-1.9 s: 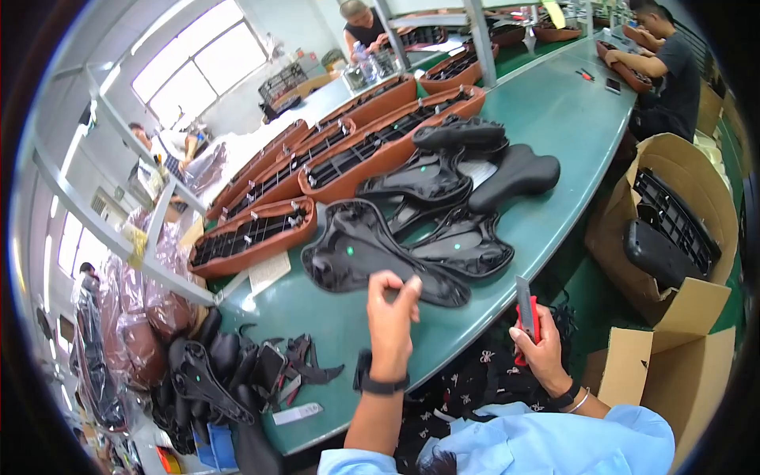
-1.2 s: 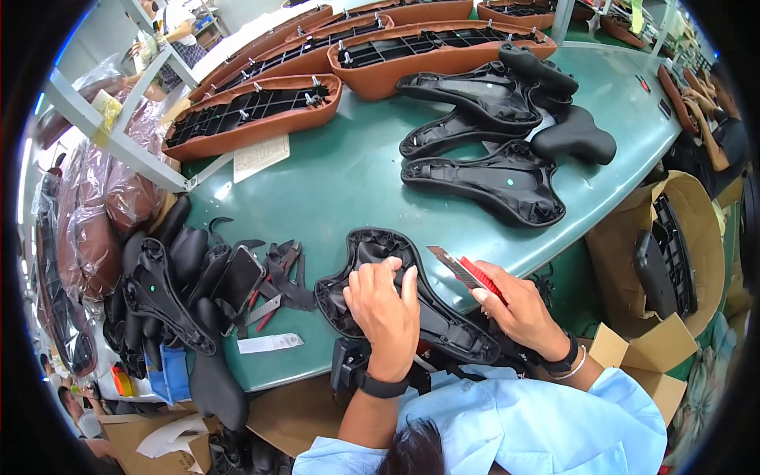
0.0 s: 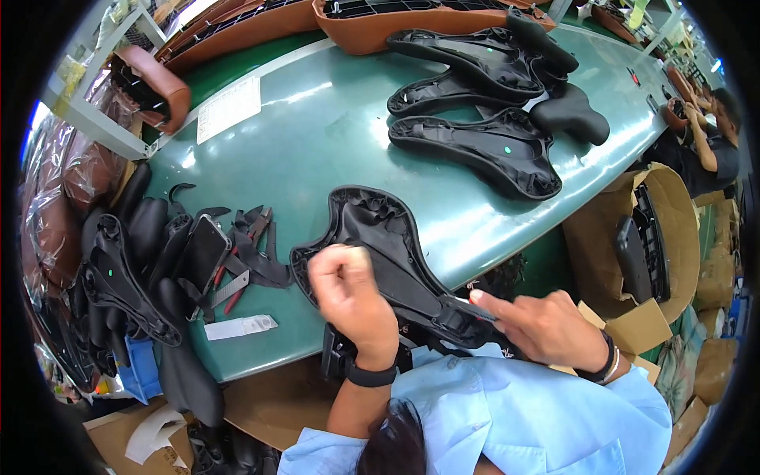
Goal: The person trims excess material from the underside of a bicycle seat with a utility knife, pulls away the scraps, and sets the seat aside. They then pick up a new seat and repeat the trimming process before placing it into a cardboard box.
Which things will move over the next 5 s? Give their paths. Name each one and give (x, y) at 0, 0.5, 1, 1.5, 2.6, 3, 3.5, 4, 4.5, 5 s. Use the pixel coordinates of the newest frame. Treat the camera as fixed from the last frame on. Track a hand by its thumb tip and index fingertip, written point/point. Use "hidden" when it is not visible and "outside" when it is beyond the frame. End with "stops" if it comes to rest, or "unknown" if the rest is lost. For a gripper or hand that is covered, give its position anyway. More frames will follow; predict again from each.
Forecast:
red utility knife: (477, 311) (502, 281) (499, 294) (538, 258) (469, 291) (443, 227) (444, 266) (475, 317) (456, 279) (460, 257)
black bicycle seat: (386, 267) (399, 258) (398, 259) (403, 264) (410, 263) (387, 285) (370, 284) (378, 288) (368, 287) (358, 273)
long black trim strip: hidden hidden hidden hidden hidden hidden hidden (390, 270) (381, 262) (389, 218)
left hand: (355, 250)/(351, 255) (415, 322)/(424, 290) (431, 285)/(430, 280) (437, 295)/(432, 288) (362, 226)/(353, 219) (376, 292)/(369, 298) (405, 281)/(388, 280) (370, 269)/(349, 287) (342, 255)/(335, 276) (403, 244)/(390, 243)
right hand: (502, 333)/(476, 293) (528, 297)/(506, 267) (518, 300)/(480, 294) (558, 263)/(517, 261) (456, 330)/(467, 274) (436, 264)/(441, 197) (479, 279)/(437, 253) (496, 343)/(467, 301) (484, 293)/(450, 265) (488, 276)/(461, 243)

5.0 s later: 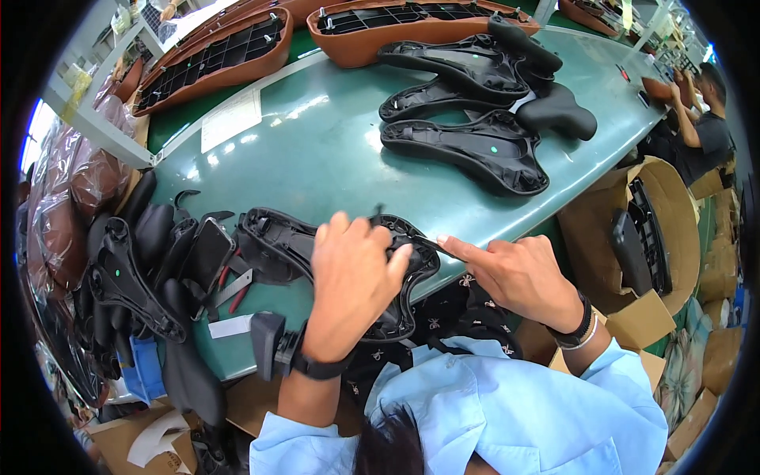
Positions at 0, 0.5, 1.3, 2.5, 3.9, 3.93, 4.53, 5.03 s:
red utility knife: (446, 249) (452, 262) (430, 277) (394, 192) (561, 236) (561, 244) (561, 255) (500, 242)
black bicycle seat: (350, 267) (351, 268) (355, 302) (399, 283) (684, 328) (685, 340) hidden hidden
black bicycle seat: (476, 148) (476, 148) (476, 148) (476, 148) (476, 148) (476, 148) (465, 180) (385, 261)
long black trim strip: (379, 217) (336, 164) (355, 168) stops
left hand: (391, 239)/(379, 239) (365, 236)/(338, 181) (351, 306)/(321, 282) (403, 267)/(382, 255) (599, 306)/(608, 270) (584, 271)/(584, 240) (454, 206)/(433, 183) (374, 218)/(375, 195)
right hand: (475, 267)/(446, 235) (469, 279)/(448, 240) (453, 310)/(438, 263) (402, 233)/(390, 193) (552, 263)/(563, 237) (556, 262)/(564, 238) (562, 257)/(565, 235) (490, 265)/(495, 237)

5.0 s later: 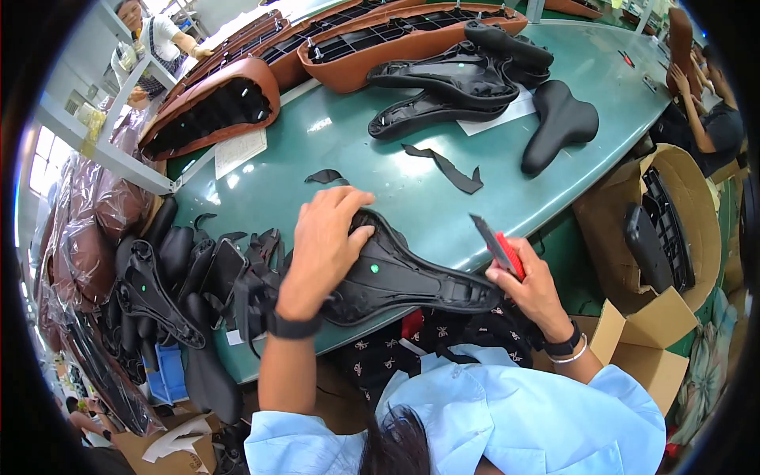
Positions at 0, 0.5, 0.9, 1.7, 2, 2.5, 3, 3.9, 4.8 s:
red utility knife: (500, 251) (479, 270) (465, 311) (507, 245) (474, 284) (456, 324) (451, 284) (460, 266) (470, 303)
black bicycle seat: (382, 273) (383, 268) (376, 267) (395, 271) (401, 260) (397, 267) (397, 254) (383, 295) (371, 287)
black trim strip: hidden hidden hidden hidden hidden hidden (371, 261) hidden (349, 239)
left hand: (370, 233)/(370, 211) (383, 310)/(383, 295) (396, 299)/(393, 294) (428, 278)/(423, 271) (427, 250)/(420, 249) (425, 239)/(424, 241) (355, 251)/(347, 250) (400, 277)/(392, 287) (359, 211)/(360, 223)
right hand: (489, 274)/(496, 246) (481, 287)/(479, 252) (491, 321)/(443, 306) (528, 256)/(482, 241) (487, 286)/(473, 246) (466, 326)/(461, 277) (445, 313)/(463, 260) (480, 282)/(438, 260) (479, 324)/(474, 272)

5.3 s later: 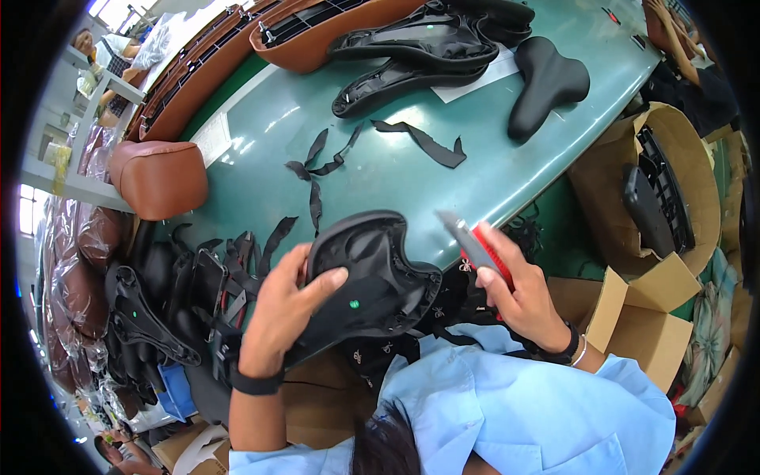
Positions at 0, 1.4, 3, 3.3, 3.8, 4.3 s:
red utility knife: (480, 253) (378, 319) (488, 227) (522, 279) (545, 125) (611, 162)
black bicycle seat: (356, 291) (345, 310) (389, 275) (530, 227) hidden hidden
black bicycle seat: (547, 83) (547, 83) (547, 83) (547, 83) (552, 81) (574, 98)
left hand: (347, 275)/(336, 256) (328, 316)/(301, 297) (328, 271)/(298, 244) (477, 248)/(449, 199) (530, 247)/(524, 241) (383, 241)/(386, 235)
right hand: (480, 275)/(479, 226) (401, 331)/(381, 285) (482, 249)/(481, 222) (528, 254)/(526, 248) (521, 140)/(552, 120) (587, 159)/(596, 153)

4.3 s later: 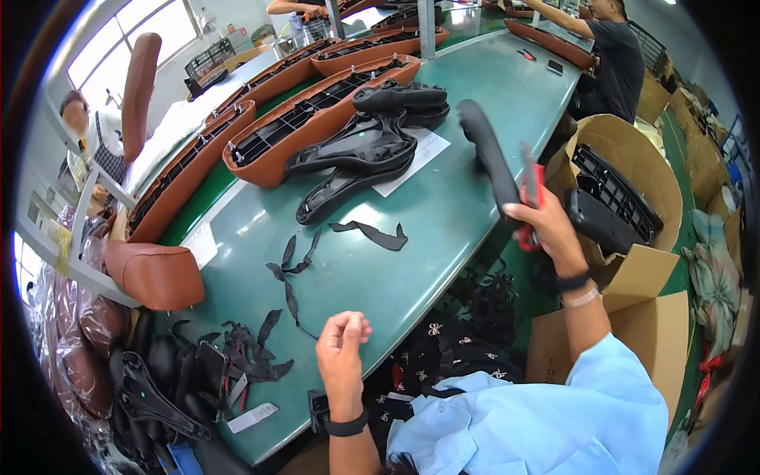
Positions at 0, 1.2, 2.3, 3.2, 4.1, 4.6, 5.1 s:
red utility knife: (532, 199) (379, 306) (416, 347) (412, 354) (416, 320) (404, 330) (419, 353)
black bicycle seat: (490, 157) (332, 337) (333, 344) (326, 338) (347, 320) (342, 314) (337, 314)
left hand: (351, 319)/(354, 315) (345, 329)/(339, 332) (335, 338)/(333, 341) (353, 356)/(351, 354) (369, 306)/(365, 305) (368, 293)/(365, 295) (304, 283)/(306, 281)
right hand: (508, 207)/(518, 198) (400, 312)/(370, 283) (447, 351)/(402, 332) (439, 357)/(388, 359) (424, 320)/(404, 284) (406, 331)/(391, 291) (430, 356)/(407, 317)

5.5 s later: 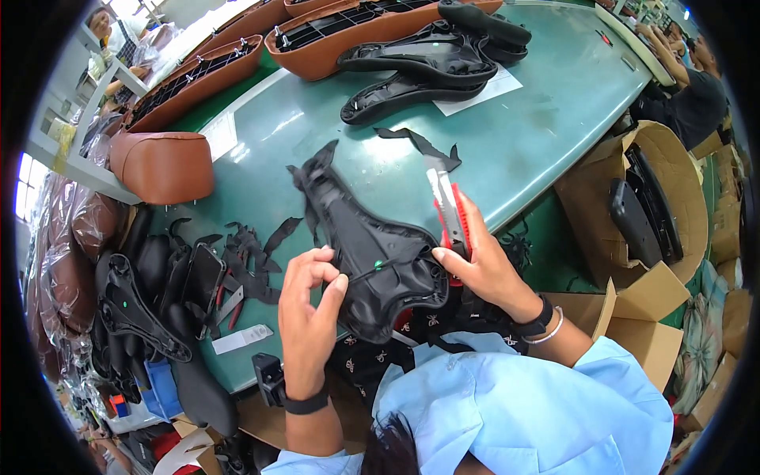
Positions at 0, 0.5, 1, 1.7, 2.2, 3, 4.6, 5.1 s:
red utility knife: (451, 220) (448, 242) (461, 287) (440, 233) (458, 268) (441, 242) (376, 194) (426, 252)
black bicycle seat: (374, 261) (364, 264) (363, 261) (361, 261) (365, 252) (351, 283) (393, 279) (383, 275)
black trim strip: (374, 268) (385, 254) (397, 238) (332, 178) (289, 139) hidden hidden hidden
left hand: (344, 276)/(339, 277) (399, 255)/(385, 255) (364, 228)/(349, 253) (396, 232)/(382, 242) (295, 177)/(301, 159) (341, 281)/(329, 263) (377, 223)/(363, 218) (323, 210)/(325, 232)
right hand: (438, 251)/(453, 187) (470, 261)/(447, 215) (485, 310)/(455, 263) (469, 252)/(436, 219) (471, 299)/(464, 245) (466, 260)/(441, 223) (386, 226)/(379, 192) (454, 274)/(423, 227)

